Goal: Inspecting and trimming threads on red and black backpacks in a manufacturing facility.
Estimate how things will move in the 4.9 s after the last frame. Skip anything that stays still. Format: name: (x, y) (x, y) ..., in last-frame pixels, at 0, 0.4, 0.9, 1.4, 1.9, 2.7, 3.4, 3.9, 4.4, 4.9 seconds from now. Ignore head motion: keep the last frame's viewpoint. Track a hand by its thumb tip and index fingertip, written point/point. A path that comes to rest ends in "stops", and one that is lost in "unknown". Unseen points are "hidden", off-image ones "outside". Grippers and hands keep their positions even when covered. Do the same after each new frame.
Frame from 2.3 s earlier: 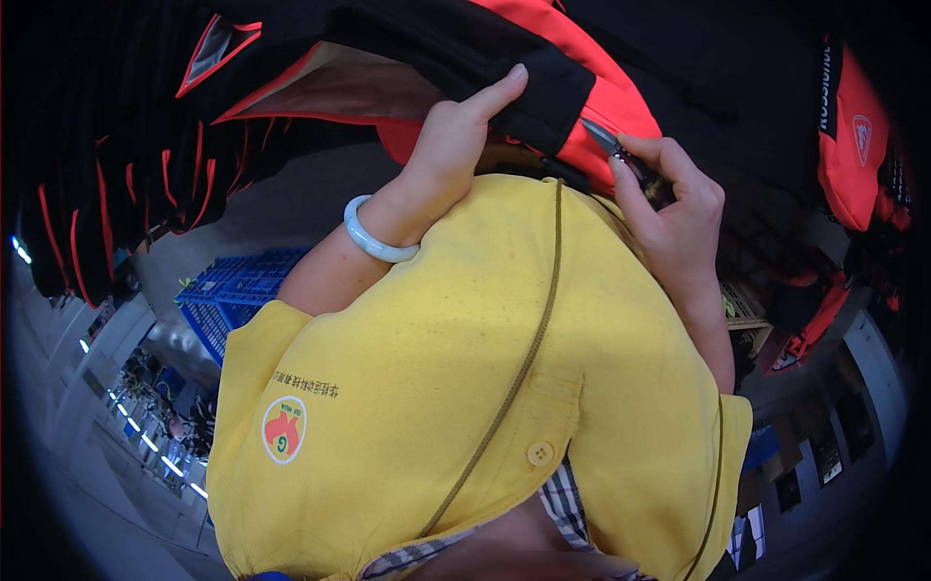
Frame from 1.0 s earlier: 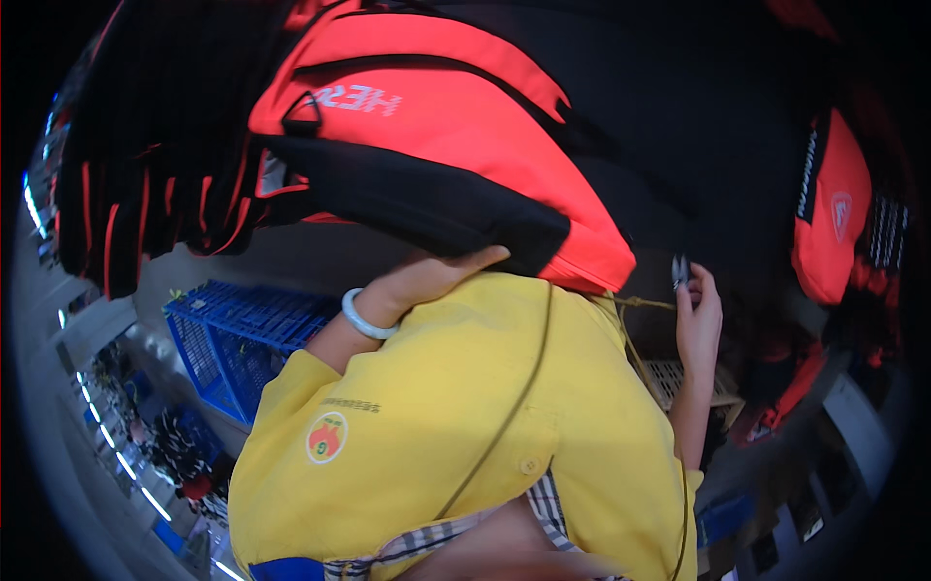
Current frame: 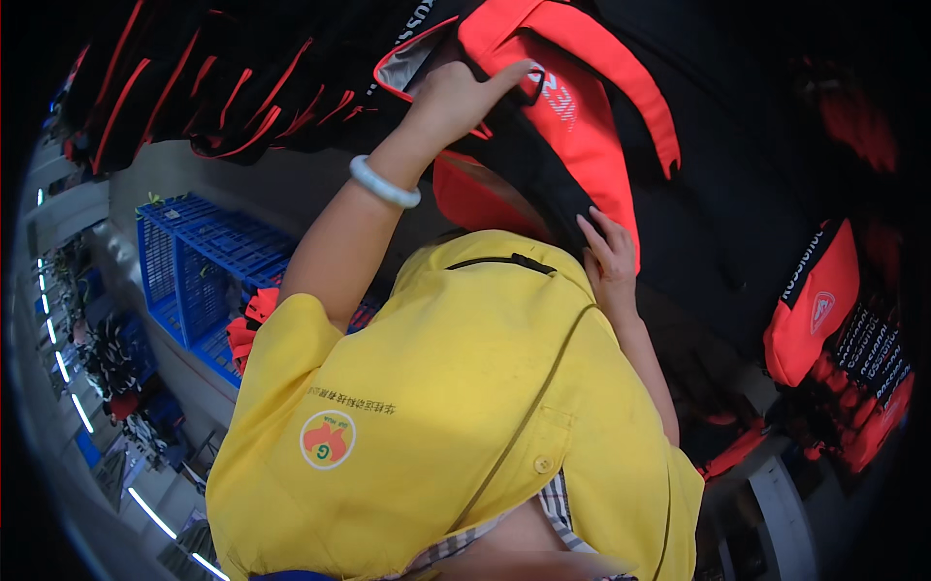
red and black backpack: (538, 131) (532, 125) (554, 123) (614, 122) (700, 102) (608, 119) (634, 140) (660, 164) (672, 173) (679, 183)
left hand: (515, 76)/(473, 92) (485, 82)/(515, 113) (473, 87)/(453, 71) (610, 145)/(594, 97) outside (485, 79)/(488, 52) (516, 80)/(556, 29) (505, 138)/(553, 67) (517, 138)/(567, 101) (519, 178)/(572, 129)
right hand: (591, 250)/(588, 217) (639, 203)/(632, 180) (666, 97)/(650, 100) (711, 162)/(700, 146) (882, 213)/(863, 227) (627, 223)/(617, 192) (589, 240)/(588, 233) (653, 171)/(661, 148) (559, 220)/(562, 209) (565, 231)/(584, 236)

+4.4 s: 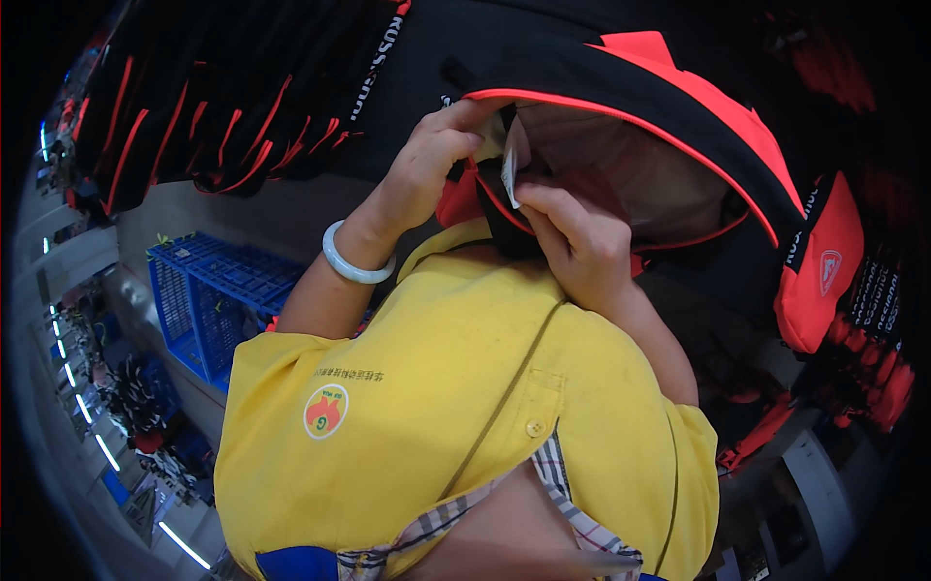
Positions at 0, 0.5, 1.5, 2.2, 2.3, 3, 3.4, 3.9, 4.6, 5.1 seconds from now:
red and black backpack: (626, 145) (633, 153) (622, 150) (615, 166) (620, 173) (614, 181) (680, 136) (778, 48) (642, 188) (588, 162)
left hand: (472, 139)/(518, 98) (484, 176)/(524, 123) (542, 112)/(536, 76) (536, 76)/(521, 17) (545, 90)/(528, 27) (518, 67)/(507, 4) unknown
right hand: (527, 209)/(525, 197) (532, 218)/(548, 218) (594, 163)/(611, 133) (736, 129)/(750, 114) (757, 122)/(767, 107) (754, 32)/(750, 47) unknown

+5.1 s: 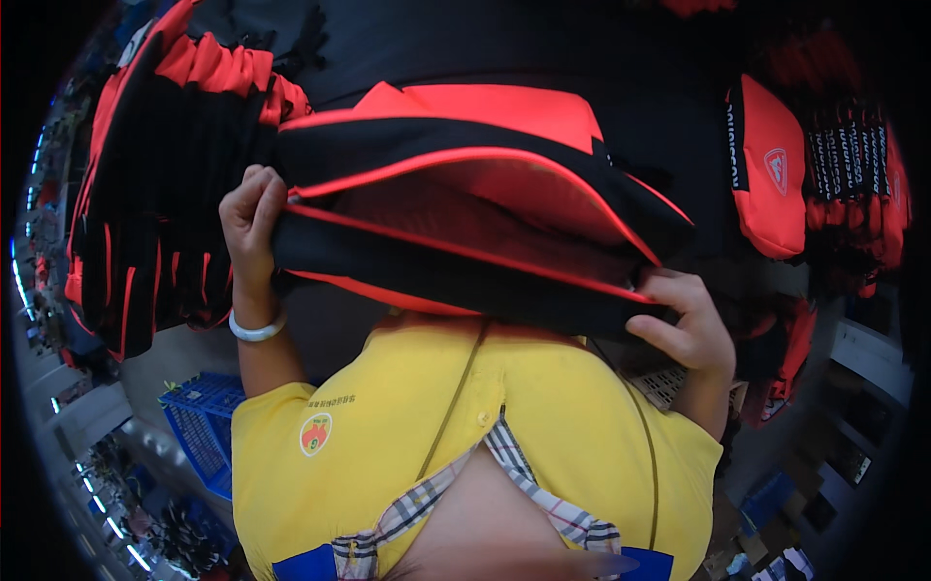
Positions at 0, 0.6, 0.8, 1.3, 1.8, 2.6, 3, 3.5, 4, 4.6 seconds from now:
red and black backpack: (473, 203) (457, 79) (435, 96) (428, 108) (445, 101) (458, 116) (441, 113) (473, 95) (486, 96) (465, 114)
left hand: (278, 180)/(275, 204) (137, 81)/(170, 92) (156, 50)/(205, 38) (195, 38)/(245, 27) (214, 27)/(253, 35) (256, 275)/(234, 235) (297, 241)/(265, 198) (308, 220)/(274, 167) (322, 225)/(277, 173) (288, 134)/(267, 127)
right hand: (630, 334)/(640, 317) (701, 125)/(684, 143) (695, 53)/(646, 56) (658, 51)/(635, 57) (673, 46)/(663, 50) (714, 10)/(697, 18) (773, 83)/(774, 51) (601, 128)/(622, 109) (731, 229)/(715, 239) (518, 241)/(631, 124)

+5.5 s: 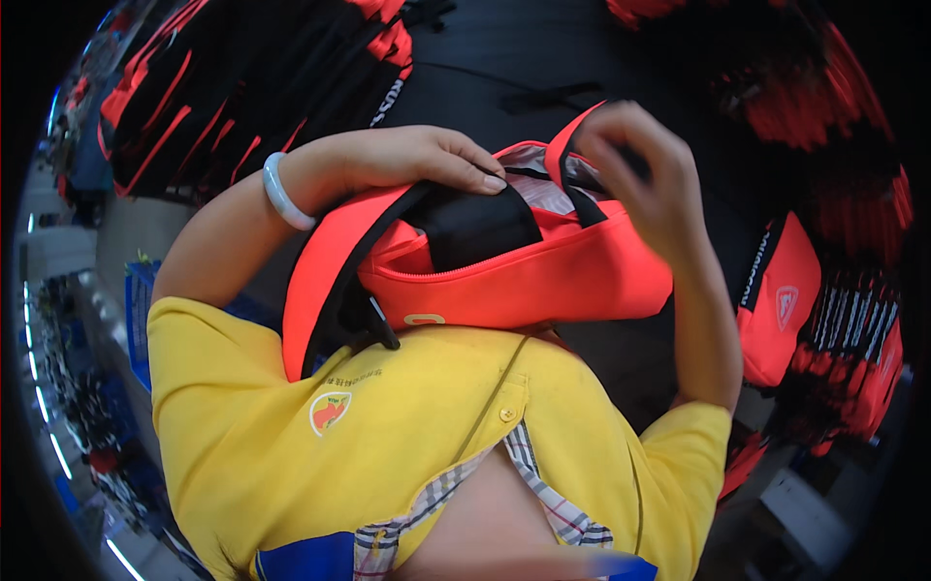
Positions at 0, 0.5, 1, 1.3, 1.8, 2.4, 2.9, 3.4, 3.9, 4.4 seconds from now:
red and black backpack: (502, 254) (497, 251) (488, 249) (505, 250) (495, 240) (516, 242) (541, 245) (535, 250) (527, 245) (524, 237)
left hand: (495, 191)/(504, 195) (461, 195)/(465, 196) (424, 136)/(445, 103) (423, 217)/(436, 184) (407, 310)/(403, 295) (418, 319)/(395, 301) (403, 238)/(419, 231) (402, 215)/(417, 212) (427, 211)/(432, 205) (432, 132)/(453, 123)
right hand: (575, 164)/(579, 144) (522, 333)/(519, 310) (525, 324)/(508, 300) (524, 328)/(506, 302) (514, 347)/(513, 314) (593, 291)/(613, 266) (580, 326)/(600, 307) (572, 323)/(579, 326) (573, 322)/(581, 327) (567, 308)/(577, 314)

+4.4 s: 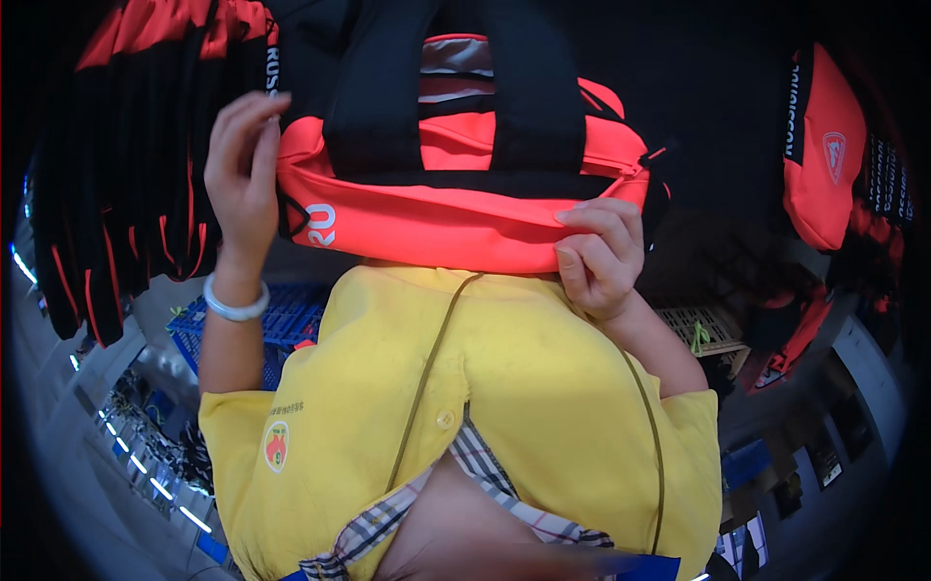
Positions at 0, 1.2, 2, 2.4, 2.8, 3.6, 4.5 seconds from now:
red and black backpack: (463, 167) (474, 154) (634, 3) hidden outside outside (478, 52)
left hand: (274, 118)/(289, 92) (384, 24)/(359, 5) unknown
right hand: (552, 244)/(570, 246) (524, 73)/(503, 39) unknown

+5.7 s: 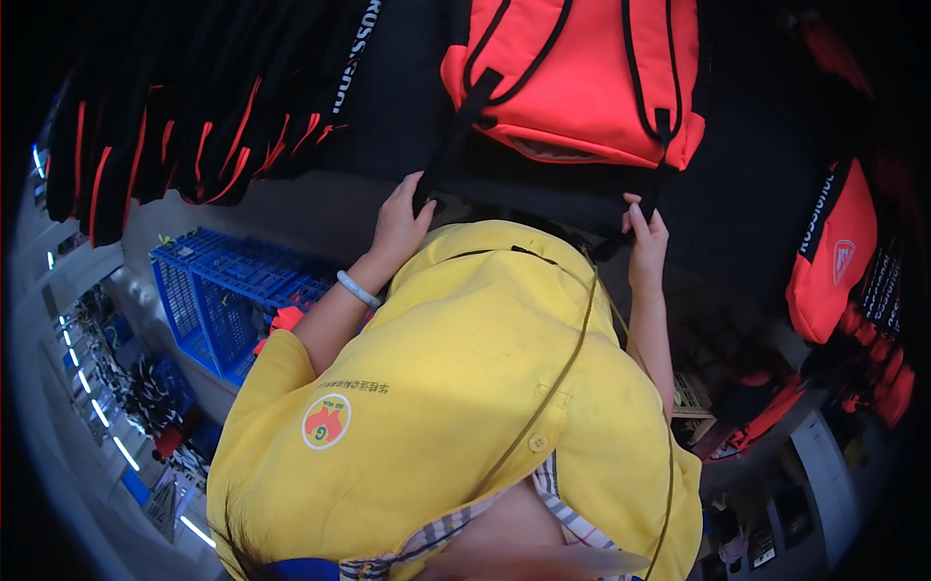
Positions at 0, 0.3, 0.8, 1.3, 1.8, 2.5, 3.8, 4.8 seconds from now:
red and black backpack: (579, 80) (573, 89) (573, 90) (572, 79) (575, 70) (556, 104) (552, 108) (564, 135)
metal thread snips: hidden hidden hidden (626, 286) (644, 206) (565, 162) (597, 128) (623, 220)
left hand: (432, 202)/(425, 173) (423, 217)/(412, 189) (467, 87)/(468, 73) (489, 98)/(485, 97) (517, 110)/(505, 87) (506, 193)/(504, 144) (501, 229)/(498, 182) (508, 152)/(523, 169)
right hand: (634, 204)/(626, 195) (621, 246)/(626, 231) (570, 240)/(575, 234) (619, 295)/(617, 281) (639, 212)/(653, 204) (561, 175)/(586, 165) (563, 114)/(571, 119) (574, 210)/(571, 199)

